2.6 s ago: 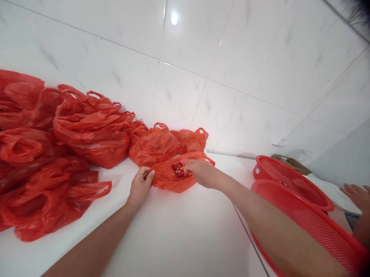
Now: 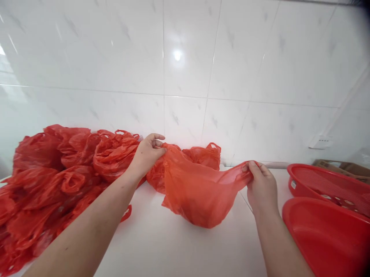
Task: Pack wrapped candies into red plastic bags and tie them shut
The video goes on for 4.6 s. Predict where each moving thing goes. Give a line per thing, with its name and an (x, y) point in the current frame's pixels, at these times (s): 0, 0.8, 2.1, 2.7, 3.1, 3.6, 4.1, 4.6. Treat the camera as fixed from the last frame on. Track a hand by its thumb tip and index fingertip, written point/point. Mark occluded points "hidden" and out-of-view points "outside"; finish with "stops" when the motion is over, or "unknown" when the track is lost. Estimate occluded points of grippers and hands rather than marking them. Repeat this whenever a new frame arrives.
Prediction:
red plastic bag with candies: (199, 192) (192, 191) (197, 200) (195, 205) (196, 204) (193, 202) stops
left hand: (166, 149)/(165, 139) (177, 189)/(170, 171) (190, 178)/(192, 177) (191, 181)/(191, 186) (197, 189)/(192, 179) (186, 177)/(194, 186) (188, 180)/(189, 179) (193, 184)/(194, 182)
right hand: (249, 162)/(247, 165) (203, 184)/(208, 166) (205, 178)/(202, 179) (197, 180)/(191, 179) (196, 183)/(198, 192) (201, 179)/(193, 183) (191, 189)/(192, 180) (197, 187)/(194, 185)

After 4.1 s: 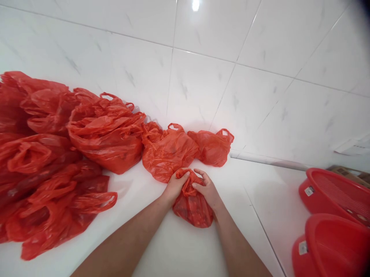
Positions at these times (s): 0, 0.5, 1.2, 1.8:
left hand: (190, 172)/(190, 170) (196, 179)/(197, 175) (197, 184)/(195, 180) (201, 188)/(198, 182)
right hand: (193, 184)/(194, 171) (199, 181)/(196, 178) (197, 181)/(197, 180) (205, 178)/(205, 172)

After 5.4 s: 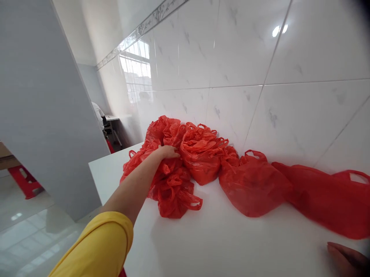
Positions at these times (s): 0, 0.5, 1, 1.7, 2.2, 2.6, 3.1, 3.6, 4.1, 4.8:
red plastic bag with candies: (169, 165) (166, 171) (149, 161) stops
empty red plastic bag: (230, 155) (230, 155) (230, 155) (237, 154) (246, 138) (255, 120) (288, 225) (286, 235) (306, 251) (276, 224)
left hand: (179, 154)/(177, 150) (179, 163)/(175, 162) (197, 174)/(202, 166) (243, 153)/(244, 149) unknown

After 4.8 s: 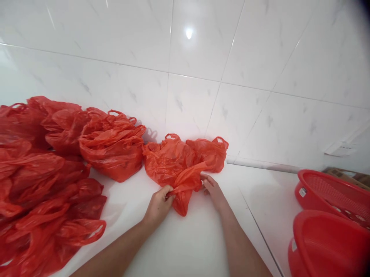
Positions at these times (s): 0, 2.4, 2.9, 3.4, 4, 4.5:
empty red plastic bag: (185, 187) (177, 229) (183, 206) (188, 209) (176, 216) (182, 212)
left hand: (172, 196)/(173, 199) (185, 207)/(190, 206) (168, 183)/(171, 185) (183, 206)/(189, 192) (166, 183)/(167, 182) (170, 188)/(170, 185)

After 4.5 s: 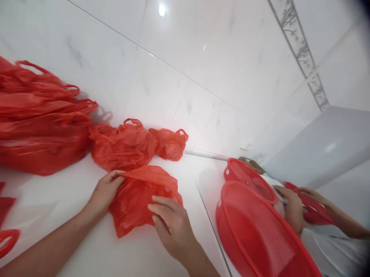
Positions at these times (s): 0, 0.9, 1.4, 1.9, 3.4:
red plastic colander basket: (251, 180) (251, 180) (239, 172) (233, 168) (206, 164)

